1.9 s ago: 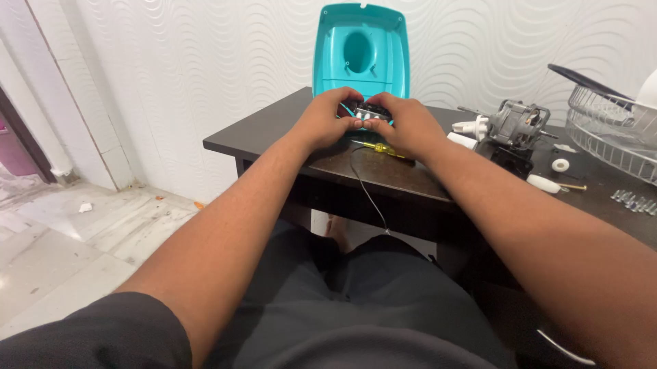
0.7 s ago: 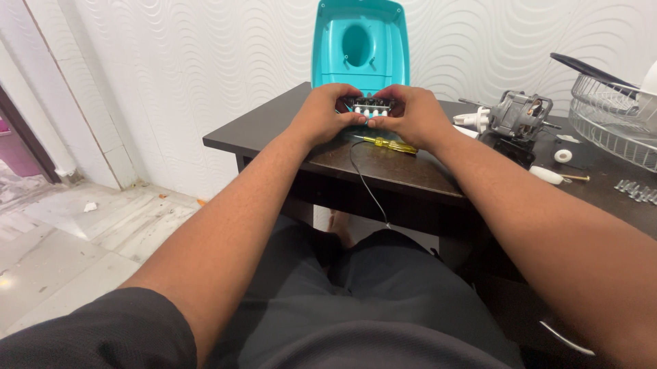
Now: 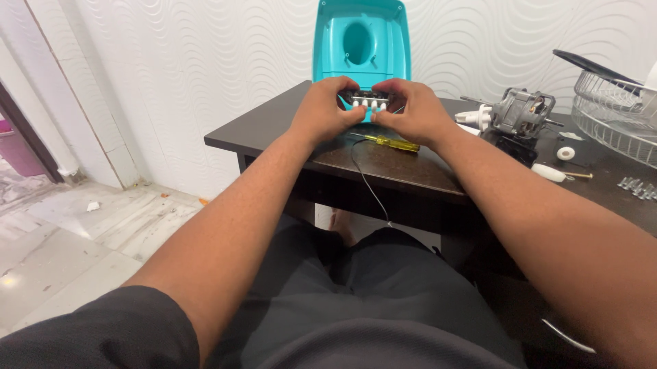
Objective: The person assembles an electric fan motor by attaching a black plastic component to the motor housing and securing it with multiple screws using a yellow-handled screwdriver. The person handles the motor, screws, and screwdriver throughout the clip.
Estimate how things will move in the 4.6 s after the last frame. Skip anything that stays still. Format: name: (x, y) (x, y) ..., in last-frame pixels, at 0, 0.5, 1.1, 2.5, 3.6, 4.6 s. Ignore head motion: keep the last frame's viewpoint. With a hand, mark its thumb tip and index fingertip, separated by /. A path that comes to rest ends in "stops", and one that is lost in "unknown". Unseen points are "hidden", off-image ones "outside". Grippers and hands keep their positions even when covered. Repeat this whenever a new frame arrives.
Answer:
left hand: (362, 111)/(355, 89) (362, 112)/(355, 88) (363, 112)/(356, 88) (353, 112)/(355, 85) (348, 106)/(347, 76) (345, 89)/(346, 93)
right hand: (375, 118)/(377, 90) (382, 114)/(378, 92) (376, 113)/(380, 94) (380, 118)/(379, 90) (376, 90)/(392, 89) (395, 81)/(389, 96)

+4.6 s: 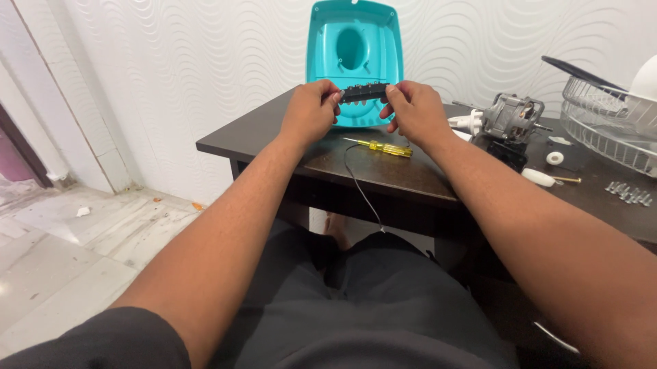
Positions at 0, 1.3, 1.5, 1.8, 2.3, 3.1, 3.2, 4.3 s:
push-button switch block: (364, 93) hidden hidden hidden hidden outside stops
left hand: (339, 94)/(341, 98) (327, 240)/(321, 236) (344, 297)/(335, 288) (349, 305)/(341, 297) (347, 320)/(347, 301) (329, 91)/(298, 77) (333, 97)/(299, 79) (325, 123)/(290, 81)
right hand: (390, 87)/(384, 101) (598, 190)/(616, 187) (596, 195)/(611, 194) (597, 199)/(608, 199) (607, 186)/(615, 189) (492, 139)/(500, 132) (492, 136)/(500, 130) (469, 109)/(482, 109)

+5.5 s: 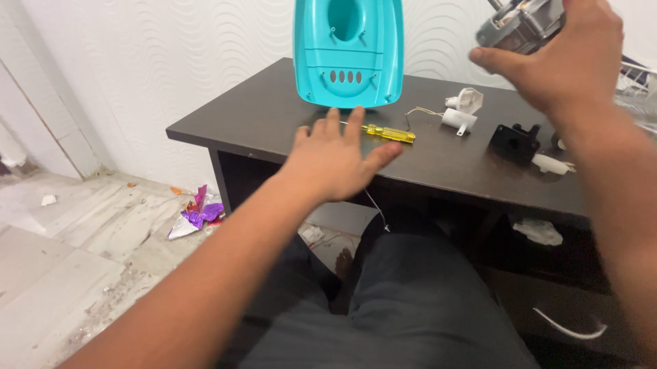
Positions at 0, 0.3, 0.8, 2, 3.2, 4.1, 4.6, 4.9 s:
grey metal fan motor: (524, 25) (497, 69) (467, 94) (412, 116) (402, 129) (377, 130) (363, 129) (363, 129)
black plastic gearbox housing: (515, 144) (515, 144) (515, 144) (515, 144) (515, 144) (515, 144) (493, 123) (439, 146)
yellow-handled screwdriver: (386, 132) (432, 130) hidden hidden hidden (435, 143) stops
left hand: (397, 150)/(358, 103) (457, 154)/(420, 115) (459, 136)/(462, 113) (440, 131)/(382, 67) (411, 147)/(388, 65) (384, 158)/(374, 101) (368, 155)/(358, 95) (370, 153)/(356, 96)
right hand: (479, 62)/(536, 11) (458, 98)/(524, 31) (426, 118)/(493, 52) (406, 151)/(419, 66) (394, 175)/(415, 84) (516, 121)/(528, 104) (482, 121)/(499, 99) (439, 135)/(452, 109)

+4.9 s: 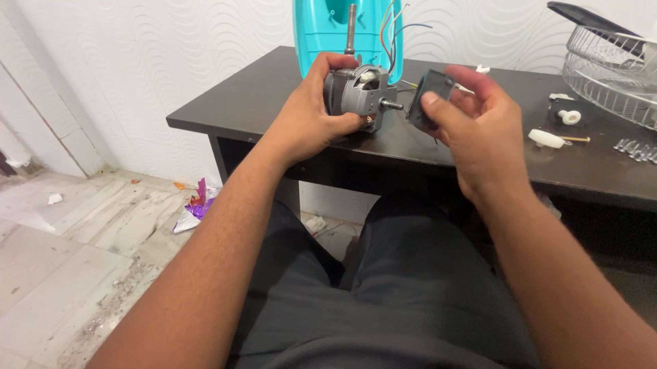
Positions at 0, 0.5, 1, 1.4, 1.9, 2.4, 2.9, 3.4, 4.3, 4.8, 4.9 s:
black plastic gearbox housing: (431, 100) (415, 116) (425, 110) (411, 117) (385, 116) (390, 114) (390, 114) (394, 117) (401, 99) (402, 89) (402, 90)
left hand: (364, 121)/(350, 63) (362, 124)/(351, 64) (362, 123)/(351, 65) (362, 124)/(351, 64) (353, 123)/(355, 63) (375, 112)/(351, 60) (368, 109)/(348, 65) (364, 104)/(365, 67) (367, 97)/(372, 60) (370, 98)/(377, 57) (371, 98)/(377, 55)
right hand: (432, 100)/(446, 75) (404, 108)/(433, 89) (451, 85)/(430, 78) (403, 132)/(446, 67) (383, 137)/(380, 85) (397, 128)/(401, 91) (395, 119)/(386, 100) (410, 120)/(402, 81) (403, 113)/(398, 94) (402, 111)/(407, 91) (402, 109)/(407, 92)

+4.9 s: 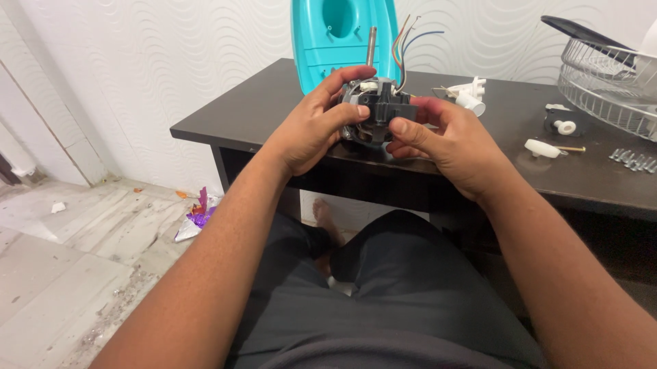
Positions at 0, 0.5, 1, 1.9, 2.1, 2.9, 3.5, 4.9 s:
left hand: (368, 111)/(374, 70) (387, 124)/(369, 73) (392, 124)/(367, 76) (392, 127)/(363, 78) (390, 119)/(360, 78) stops
right hand: (397, 122)/(404, 105) (397, 123)/(404, 106) (397, 126)/(404, 106) (649, 166)/(653, 164) outside (621, 157)/(638, 150) (614, 160)/(622, 153) outside

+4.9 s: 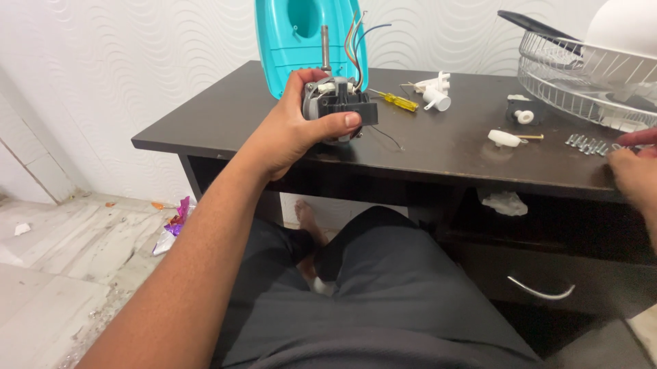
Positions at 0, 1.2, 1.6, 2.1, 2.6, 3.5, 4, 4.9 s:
yellow-handled screwdriver: (396, 100) (396, 100) (396, 100) (396, 100) (396, 100) (396, 100) (387, 102) (434, 99)
small metal screw: (614, 148) (472, 142) (371, 98) (367, 100) (363, 98) hidden hidden hidden
right hand: (617, 153)/(625, 146) (482, 132)/(491, 131) (385, 99)/(380, 92) (377, 99)/(377, 98) (373, 99)/(375, 99) (467, 105)/(454, 115) (390, 116)/(396, 98) (454, 103)/(450, 94)

